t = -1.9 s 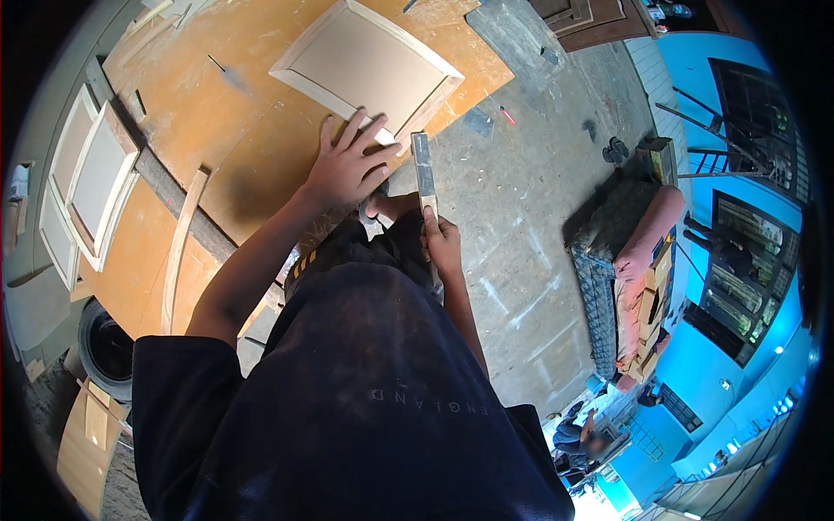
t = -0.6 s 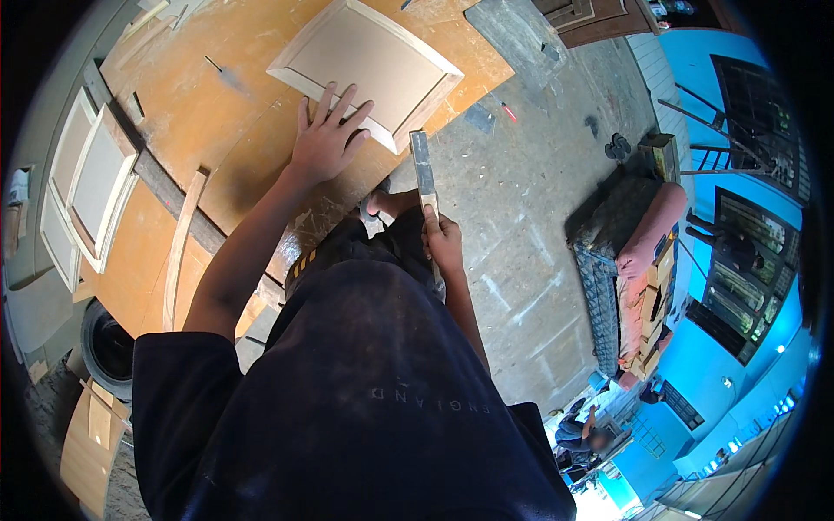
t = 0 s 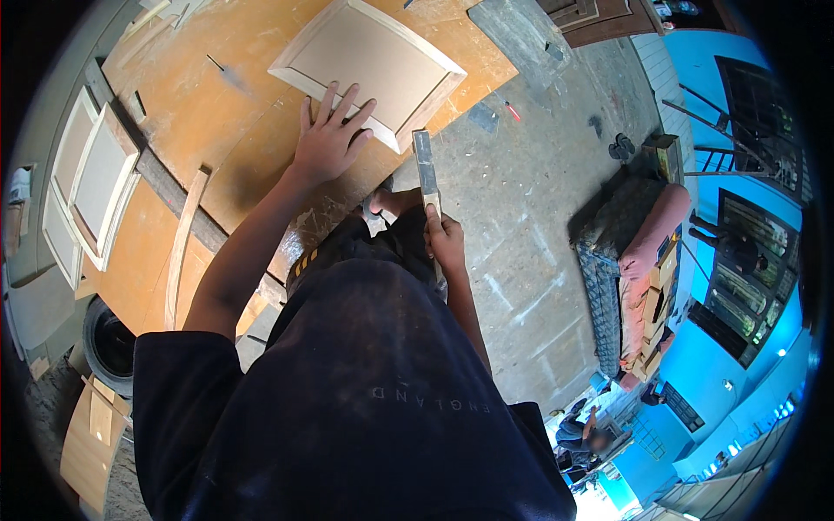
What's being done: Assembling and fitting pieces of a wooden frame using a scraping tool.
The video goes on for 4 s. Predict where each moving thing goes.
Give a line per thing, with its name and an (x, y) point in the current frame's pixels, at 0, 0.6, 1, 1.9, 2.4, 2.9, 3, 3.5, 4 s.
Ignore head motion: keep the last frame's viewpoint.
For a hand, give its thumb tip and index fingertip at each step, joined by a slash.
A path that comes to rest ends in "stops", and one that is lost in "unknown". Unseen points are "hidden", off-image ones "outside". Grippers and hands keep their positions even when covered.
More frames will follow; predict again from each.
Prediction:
wooden sanding stick with gray tip: (430, 194) (431, 193) (427, 192) (406, 160) (409, 161) (409, 161) (408, 161) stops
right hand: (429, 205)/(427, 232) (431, 205)/(429, 231) (425, 205)/(425, 231) (405, 171)/(407, 200) (410, 179)/(407, 201) (412, 186)/(407, 207) (412, 188)/(407, 210) (416, 193)/(406, 216) (412, 189)/(407, 209)

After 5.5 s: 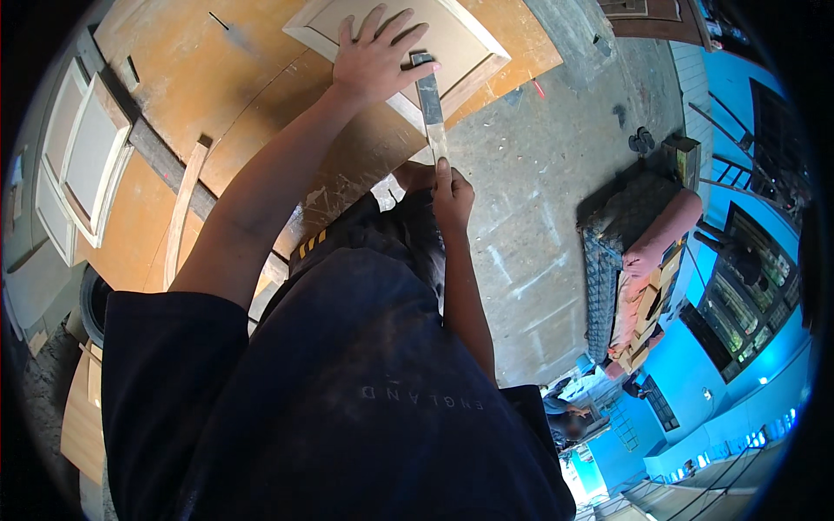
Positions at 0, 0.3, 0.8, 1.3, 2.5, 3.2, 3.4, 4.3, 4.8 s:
wooden sanding stick with gray tip: (435, 128) (437, 143) (436, 143) (437, 143) (436, 125) (438, 186) (440, 134) (442, 123) (437, 137)
left hand: (431, 72)/(425, 25) (433, 75)/(429, 25) (434, 76)/(430, 25) (432, 74)/(428, 26) (433, 67)/(433, 29) (416, 50)/(414, 18) stops
right hand: (444, 165)/(435, 181) (446, 174)/(436, 200) (444, 175)/(434, 200) (444, 176)/(435, 194) (440, 163)/(432, 181) (435, 215)/(428, 227) (437, 174)/(428, 195) (441, 168)/(430, 193) (436, 180)/(425, 200)

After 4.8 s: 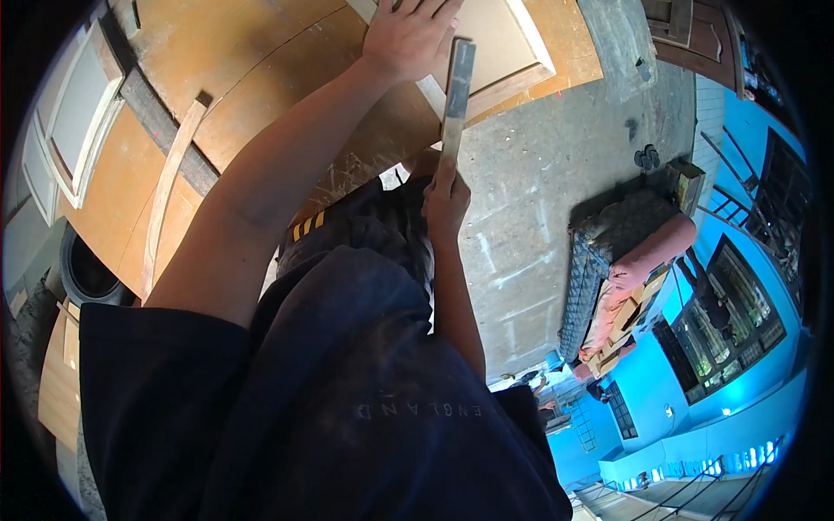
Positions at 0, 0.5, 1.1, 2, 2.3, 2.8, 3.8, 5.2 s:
wooden framed panel: (450, 25) (437, 15) (442, 15) (438, 14) (447, 16) (447, 16) (428, 86) (563, 86)
wooden sanding stick with gray tip: (453, 122) (449, 141) (455, 113) (463, 216) (489, 210) (500, 209) (563, 138) (719, 306)
left hand: (450, 28)/outside (439, 28)/outside (442, 25)/outside (434, 28)/outside (424, 128)/(442, 96) (423, 125)/(442, 96) (410, 184)/(420, 159) (486, 252)/(526, 232)
right hand: (445, 168)/(430, 186) (442, 178)/(429, 193) (450, 159)/(436, 182) (455, 246)/(441, 263) (479, 241)/(460, 259) (488, 239)/(467, 252) (501, 159)/(501, 176) (646, 284)/(643, 253)

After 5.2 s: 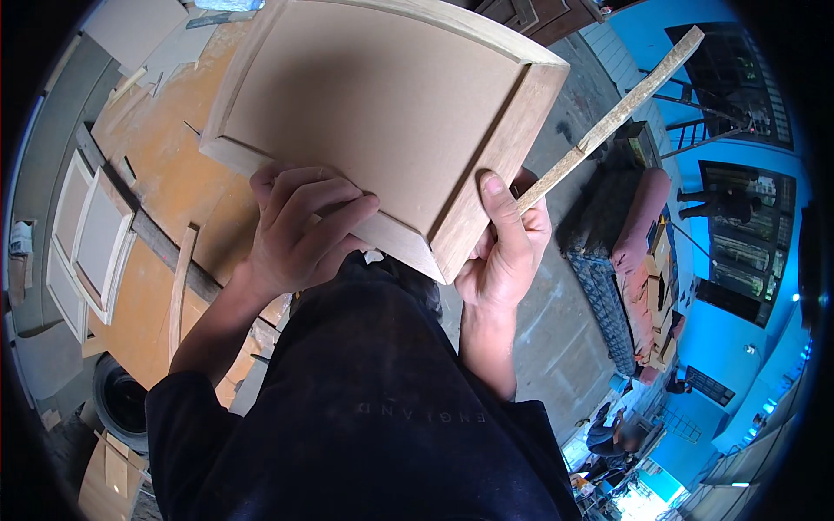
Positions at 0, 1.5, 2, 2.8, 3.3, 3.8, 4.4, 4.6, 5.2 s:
wooden framed panel: (383, 115) (482, 79) (516, 79) (533, 110) (496, 122) (489, 141) (479, 157) (473, 159) (404, 159)
wooden sanding stick with gray tip: (593, 138) (659, 180) (680, 202) (679, 252) (676, 258) (668, 267) (663, 271) (659, 274) (584, 286)
left hand: (367, 236)/(370, 201) (255, 121)/(265, 78) (279, 116)/(292, 64) (327, 139)/(324, 83) (323, 136)/(320, 99) (328, 134)/(328, 99) (306, 129)/(306, 93) (302, 120)/(304, 89) (232, 76)/(258, 58)
right hand: (491, 176)/(489, 164) (585, 197)/(574, 177) (601, 210)/(594, 188) (598, 246)/(603, 220) (594, 250)/(602, 217) (586, 257)/(598, 223) (575, 261)/(592, 229) (569, 261)/(588, 232) (503, 264)/(520, 241)

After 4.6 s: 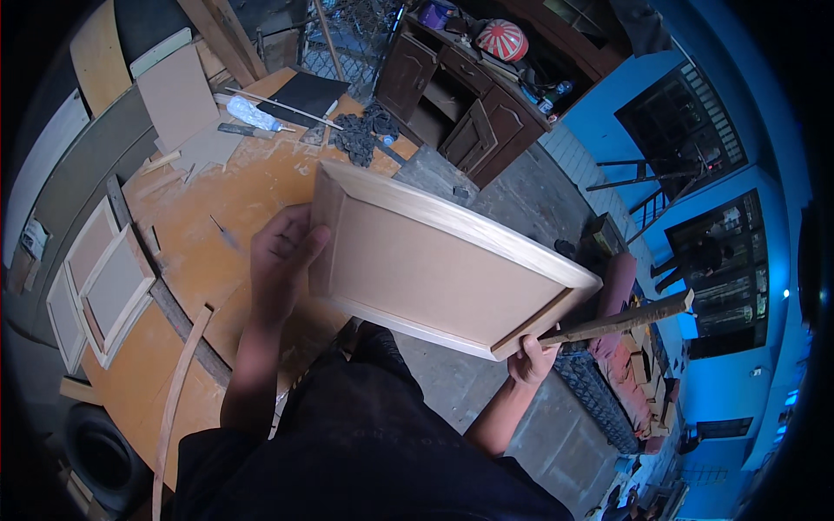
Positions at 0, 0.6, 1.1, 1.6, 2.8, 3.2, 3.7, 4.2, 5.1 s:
wooden framed panel: (440, 268) (394, 271) (381, 270) (385, 261) (387, 255) (379, 256) (371, 270) (364, 275) (355, 284)
wooden sanding stick with gray tip: (607, 326) (537, 348) (395, 365) (404, 315) (562, 311) (540, 299) (552, 354) (544, 347) (468, 299)
left hand: (323, 232)/(324, 211) (273, 191)/(289, 181) (321, 213)/(298, 168) (406, 278)/(385, 210) (451, 308)/(463, 256) (446, 311)/(457, 259) (448, 329)/(462, 274) unknown
right hand: (525, 336)/(540, 311) (467, 341)/(479, 323) (439, 341)/(452, 321) (439, 336)/(455, 316) (450, 336)/(460, 325) (444, 334)/(452, 329) (437, 355)/(449, 348) (433, 356)/(446, 343) (420, 342)/(426, 336)

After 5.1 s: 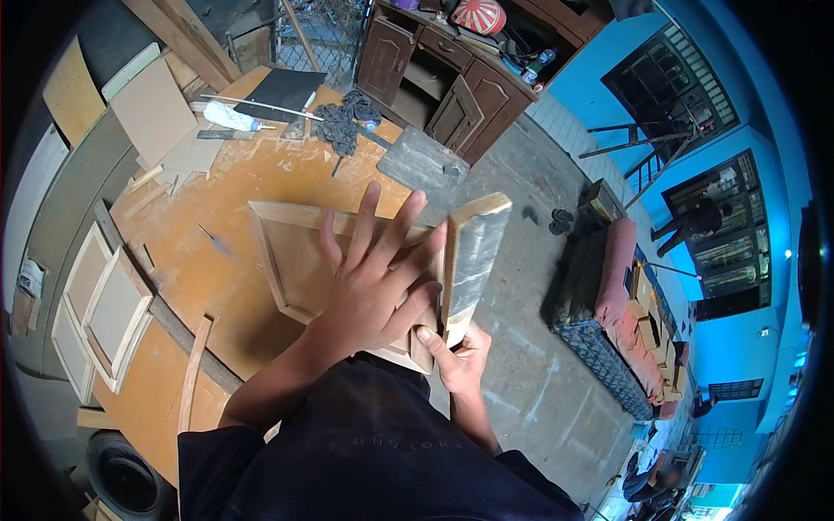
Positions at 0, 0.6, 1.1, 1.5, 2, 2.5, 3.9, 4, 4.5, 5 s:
wooden framed panel: (349, 276) (377, 254) (342, 245) (321, 257) (300, 245) (313, 243) (313, 243) (313, 243) (316, 244) (322, 243)
wooden sanding stick with gray tip: (467, 280) (504, 258) (444, 254) (400, 262) (422, 267) (391, 288) (355, 327) (365, 340) (372, 255) (391, 354)
left hand: (431, 284)/(443, 227) (274, 233)/(248, 207) (321, 291)/(325, 284) (309, 289)/(310, 287) (281, 272)/(277, 275) (282, 286)/(279, 277) (320, 307)/(299, 280) (319, 307)/(298, 280) (323, 308)/(302, 279) (329, 307)/(309, 278)
right hand: (421, 329)/(427, 322) (445, 298)/(448, 288) (408, 282)/(411, 283) (380, 295)/(383, 298) (402, 298)/(402, 300) (388, 322)/(388, 326) (372, 343)/(376, 362) (381, 351)/(386, 371) (383, 280)/(383, 305) (404, 364)/(409, 386)

